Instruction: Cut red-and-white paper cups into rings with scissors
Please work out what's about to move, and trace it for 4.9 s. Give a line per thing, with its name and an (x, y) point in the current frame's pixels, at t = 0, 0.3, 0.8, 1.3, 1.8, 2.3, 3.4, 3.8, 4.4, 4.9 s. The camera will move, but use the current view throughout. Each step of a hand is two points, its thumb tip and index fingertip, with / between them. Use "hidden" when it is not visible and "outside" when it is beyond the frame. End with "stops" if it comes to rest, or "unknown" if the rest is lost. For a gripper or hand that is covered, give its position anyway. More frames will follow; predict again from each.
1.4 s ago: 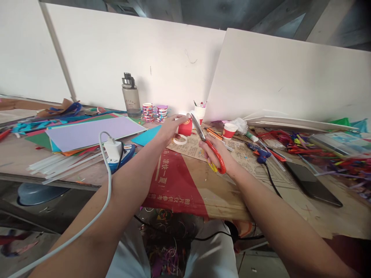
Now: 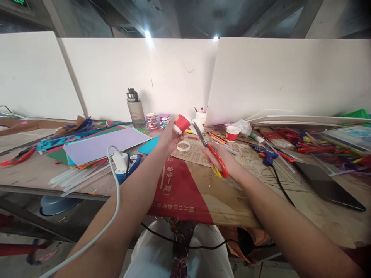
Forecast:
red-and-white paper cup: (181, 124) (183, 123) (186, 120) stops
white paper cup ring: (199, 126) (200, 132) (201, 141) stops
left hand: (176, 115)/(180, 122) (180, 118)/(181, 123) (185, 119)/(182, 118) (187, 120)/(182, 125) (187, 118)/(183, 125) (185, 118)/(184, 124) (186, 121)/(181, 115) (187, 120)/(184, 119) (189, 122)/(184, 117) (189, 122)/(183, 115)

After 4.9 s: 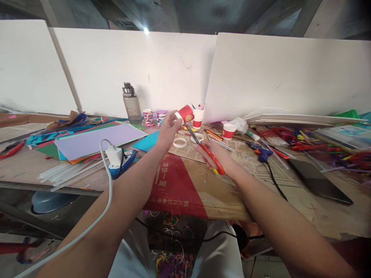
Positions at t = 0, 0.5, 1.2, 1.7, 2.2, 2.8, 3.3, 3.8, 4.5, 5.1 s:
left hand: (185, 118)/(179, 111) (183, 118)/(178, 112) (178, 114)/(175, 112) (180, 114)/(178, 115) stops

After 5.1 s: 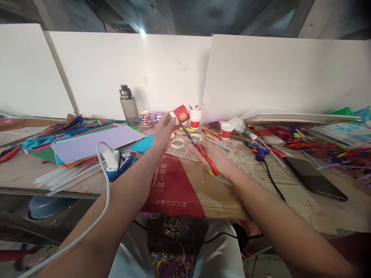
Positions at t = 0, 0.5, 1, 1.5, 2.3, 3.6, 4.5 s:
red-and-white paper cup: (180, 115) (181, 115) (180, 115) (179, 117) (182, 118) (184, 119) (187, 120)
left hand: (178, 117)/(178, 114) (180, 117)/(179, 114) (179, 116)/(178, 115) (172, 112)/(175, 119) (179, 116)/(180, 120) (178, 113)/(180, 119) (182, 116)/(182, 118)

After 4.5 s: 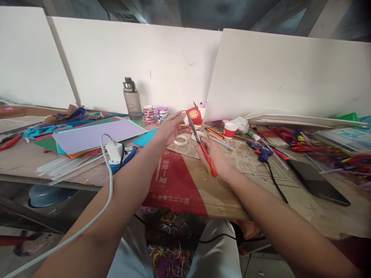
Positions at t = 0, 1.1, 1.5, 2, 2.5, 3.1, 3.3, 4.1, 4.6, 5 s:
left hand: (188, 112)/(187, 114) (192, 114)/(190, 113) (186, 109)/(190, 115) (187, 111)/(186, 115) (189, 112)/(187, 116) (187, 112)/(186, 113) (188, 113)/(186, 116) (191, 114)/(188, 116) (192, 117)/(187, 116) (192, 118)/(188, 116)

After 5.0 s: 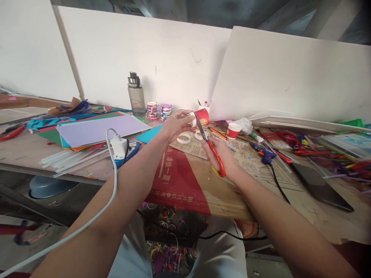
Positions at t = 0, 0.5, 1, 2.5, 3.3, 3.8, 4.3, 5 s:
red-and-yellow scissors: (210, 144) (209, 143) (209, 144) (201, 150) (207, 145) stops
red-and-white paper cup: (200, 117) (200, 116) (200, 117) (192, 125) (198, 119) (199, 124) (198, 119) (196, 119)
left hand: (198, 116)/(193, 114) (195, 112)/(192, 115) (197, 116)/(190, 117) (185, 115)/(190, 125) (191, 111)/(194, 120) (190, 121)/(196, 128) (191, 112)/(196, 121) (187, 116)/(191, 121)
right hand: (198, 141)/(207, 151) (196, 144)/(203, 149) (199, 142)/(205, 150) (199, 150)/(199, 151) (195, 144)/(202, 149) stops

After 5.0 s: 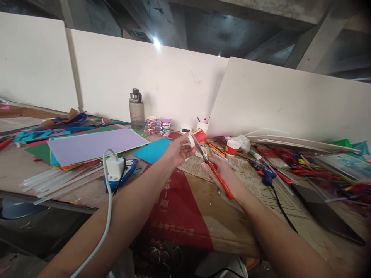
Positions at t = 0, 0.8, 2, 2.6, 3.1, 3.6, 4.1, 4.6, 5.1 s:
left hand: (189, 134)/(193, 139) (192, 132)/(195, 140) (193, 134)/(196, 141) (194, 131)/(197, 141) (196, 131)/(197, 140) (197, 132)/(196, 139) (198, 132)/(195, 139) stops

